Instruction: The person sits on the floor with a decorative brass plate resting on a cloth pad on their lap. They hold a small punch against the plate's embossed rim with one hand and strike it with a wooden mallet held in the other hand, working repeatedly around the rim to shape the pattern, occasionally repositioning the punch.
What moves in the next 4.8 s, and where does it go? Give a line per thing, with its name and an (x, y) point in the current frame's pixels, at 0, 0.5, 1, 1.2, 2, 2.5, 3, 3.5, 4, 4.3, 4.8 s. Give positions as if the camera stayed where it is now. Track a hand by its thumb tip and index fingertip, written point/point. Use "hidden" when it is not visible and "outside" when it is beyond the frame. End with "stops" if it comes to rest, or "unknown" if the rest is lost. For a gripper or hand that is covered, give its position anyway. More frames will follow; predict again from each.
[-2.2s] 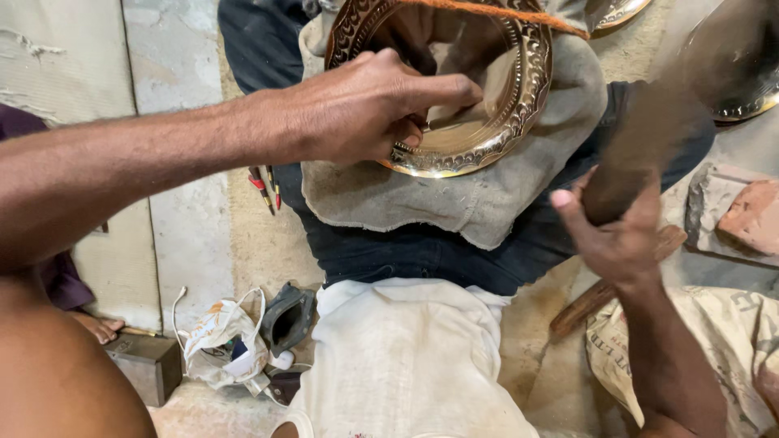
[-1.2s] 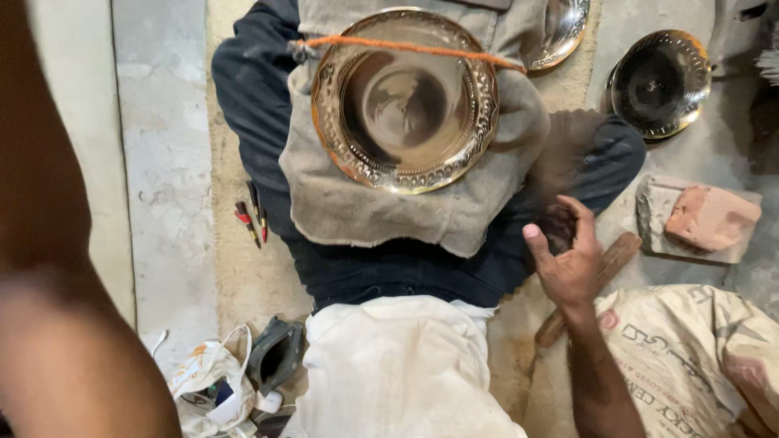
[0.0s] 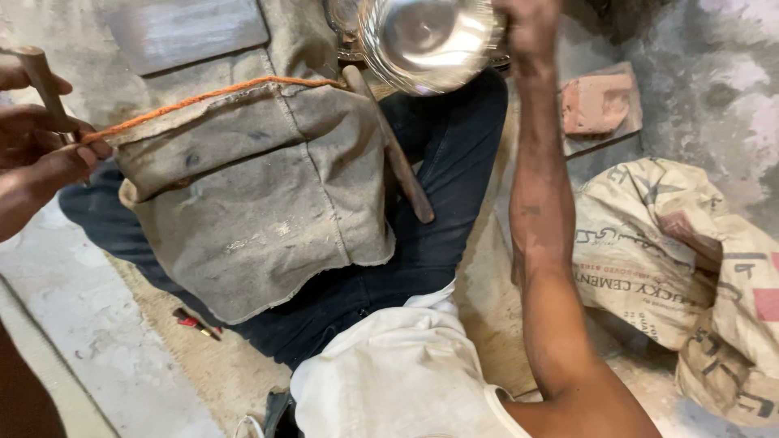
ornately embossed brass plate: (274, 107) (314, 12) stops
brass plate with lightly patterned rim: (491, 10) (494, 3) outside outside (228, 144) (222, 162) (208, 163) (235, 144) stops
small metal punch: (49, 95) (56, 95) (72, 64) (97, 48) (96, 29) (125, 26) (112, 109) (288, 152) (279, 153) (277, 164) (276, 158)
flat wooden mallet: (392, 146) (392, 146) (392, 146) (392, 146) (392, 146) (392, 146) (392, 146) (475, 67) (399, 46) (323, 111) (398, 45)
orange cord: (213, 95) (213, 100) (210, 74) (227, 65) (175, 48) (196, 74) (197, 91) stops
left hand: (92, 141)/(73, 87) (87, 158)/(60, 91) (105, 128)/(74, 47) (135, 101)/(120, 86) (124, 90)/(122, 56) (139, 93)/outside (149, 152)/(119, 97) (290, 183)/(275, 131) (285, 185)/(268, 134) stops

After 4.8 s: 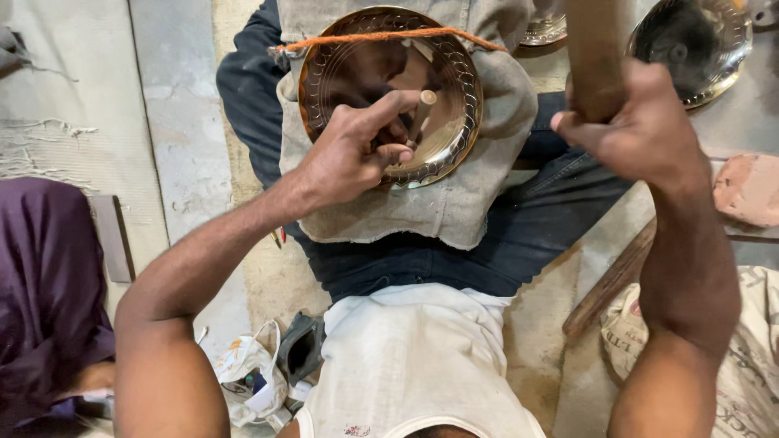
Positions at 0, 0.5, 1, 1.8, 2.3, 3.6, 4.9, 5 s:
brass plate with lightly patterned rim: (391, 96) (388, 95) (388, 96) (387, 93) (386, 91) (381, 87) stops
small metal punch: (420, 118) (417, 120) (410, 124) (405, 123) (409, 117) (395, 115) (388, 116) (395, 122)
flat wooden mallet: (596, 51) (509, 97) (499, 110) (498, 112) (594, 68) (552, 132) (479, 163) (554, 143)
left hand: (410, 152)/(427, 97) (406, 151)/(424, 104) (403, 150)/(418, 101) (396, 151)/(419, 99) (383, 141)/(420, 99) (372, 137)/(421, 104) (367, 135)/(422, 103) (366, 134)/(424, 103)
right hand: (575, 123)/(562, 94) (553, 140)/(552, 111) (537, 146)/(556, 133) (529, 162)/(547, 121) (526, 172)/(549, 126) (503, 190)/(534, 140) (485, 231)/(511, 189) (485, 234)/(511, 195)

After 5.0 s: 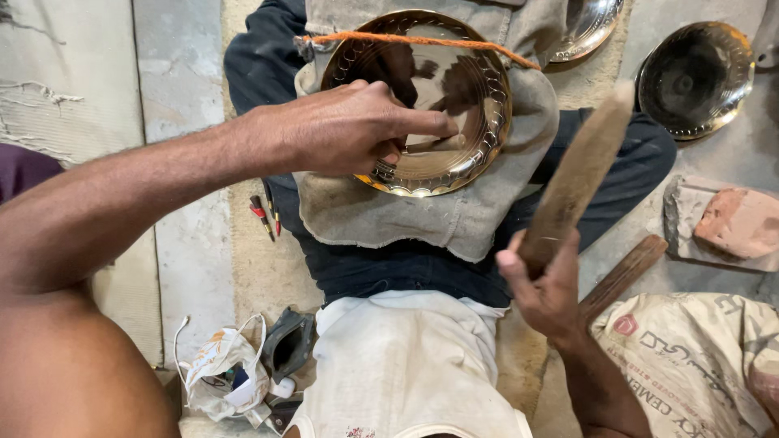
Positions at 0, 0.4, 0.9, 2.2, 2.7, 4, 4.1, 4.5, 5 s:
small metal punch: (426, 142) (430, 146) (425, 147) (412, 138) (413, 140) (409, 133) (408, 90) (356, 76) (428, 131)
flat wooden mallet: (577, 176) (546, 197) (496, 202) (499, 213) (504, 198) (472, 195) (541, 169) (609, 68) (546, 95)
left hand: (395, 151)/(458, 127) (392, 154)/(458, 130) (390, 152)/(451, 133) (385, 137)/(440, 129) (391, 141)/(438, 128) (373, 114)/(434, 114) (372, 95)/(433, 83) (349, 128)/(368, 47) (412, 161)/(430, 114)
right hand: (499, 257)/(526, 220) (492, 265)/(523, 219) (483, 270)/(510, 231) (462, 269)/(489, 245) (456, 270)/(485, 243) (465, 260)/(490, 244) (477, 237)/(510, 222) (517, 94)/(562, 71) (525, 161)/(564, 128)

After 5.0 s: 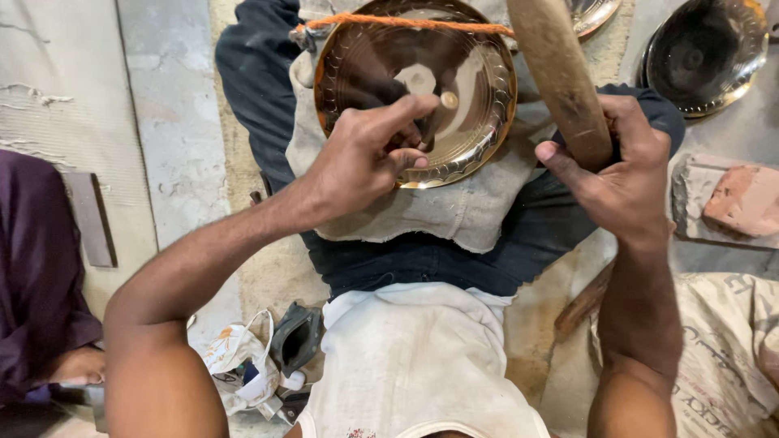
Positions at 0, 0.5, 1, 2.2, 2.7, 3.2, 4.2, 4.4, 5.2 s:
flat wooden mallet: (560, 75) (626, 72) (525, 111) (519, 134) (604, 117) (561, 138) (596, 149) (607, 131) (602, 142)
left hand: (420, 151)/(439, 101) (428, 154)/(447, 103) (424, 152)/(451, 101) (411, 149)/(452, 106) (415, 153)/(449, 112) (403, 147)/(449, 108) (397, 141)/(454, 105) stops
right hand: (539, 146)/(580, 110) (584, 147)/(602, 107) (579, 155)/(596, 113) (556, 178)/(582, 124) (552, 184)/(584, 145) (537, 193)/(570, 156) (534, 208)/(559, 173) (532, 212)/(556, 182) (517, 225)/(543, 193)

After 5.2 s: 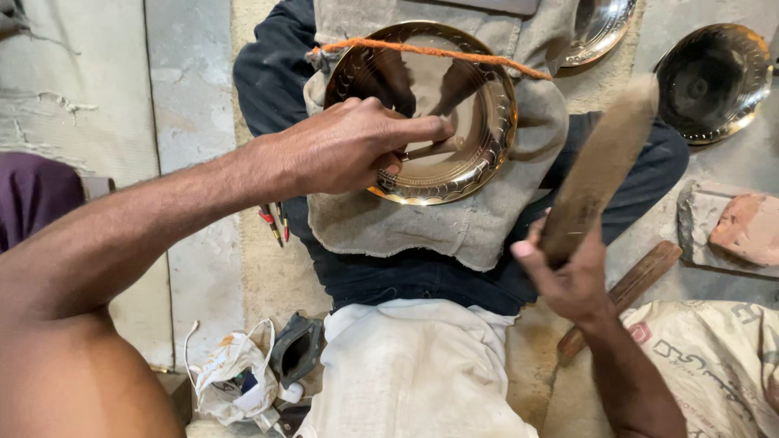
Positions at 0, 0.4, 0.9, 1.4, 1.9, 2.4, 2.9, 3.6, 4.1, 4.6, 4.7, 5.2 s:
flat wooden mallet: (601, 168) (565, 196) (494, 203) (591, 197) (489, 203) (565, 211) (561, 215) (498, 211) (473, 216) (468, 221) (561, 232) (499, 220)
left hand: (398, 157)/(446, 133) (396, 157)/(445, 133) (397, 155)/(447, 136) (399, 150)/(443, 142) (392, 146)/(441, 141) (390, 150)/(437, 141) (386, 139)/(438, 136) (381, 146)/(436, 137) (375, 146)/(431, 140) (375, 143)/(425, 139) (373, 143)/(424, 141) (369, 136)/(422, 141)
right hand: (516, 246)/(543, 215) (507, 257)/(535, 228) (490, 271)/(518, 241) (488, 274)/(516, 245) (475, 280)/(501, 252) (468, 284)/(490, 264) (463, 279)/(492, 261) (460, 288)/(484, 268) (452, 290)/(479, 269) (447, 296)/(472, 278) stops

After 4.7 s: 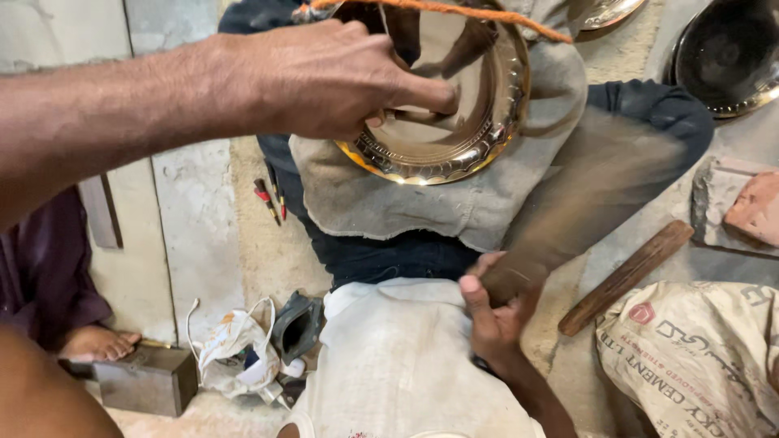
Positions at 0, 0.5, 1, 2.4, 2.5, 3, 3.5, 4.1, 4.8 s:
brass plate with lightly patterned rim: (425, 82) (422, 80) (421, 81) (418, 84) (419, 85) (418, 84) (417, 86) (410, 89) (407, 79)
small metal punch: (421, 117) (420, 116) (416, 109) (422, 109) (422, 107) (422, 105) (418, 102) (425, 52) (397, 60)
flat wooden mallet: (578, 207) (510, 194) (460, 197) (557, 218) (493, 193) (561, 215) (458, 196) (605, 132) (592, 11)
left hand: (371, 105)/(430, 102) (367, 97)/(427, 102) (367, 100)/(430, 98) (372, 93)/(429, 95) (373, 95)/(433, 94) (379, 94)/(442, 89) (373, 85)/(441, 90) (362, 71)/(438, 35) (372, 112)/(402, 30)
right hand: (456, 274)/(479, 255) (451, 272)/(474, 253) (435, 276)/(456, 261) (438, 270)/(455, 251) (435, 267)/(451, 249) (436, 268)/(456, 246) (429, 269)/(449, 251) (471, 219)/(510, 204) (516, 99)/(565, 80)

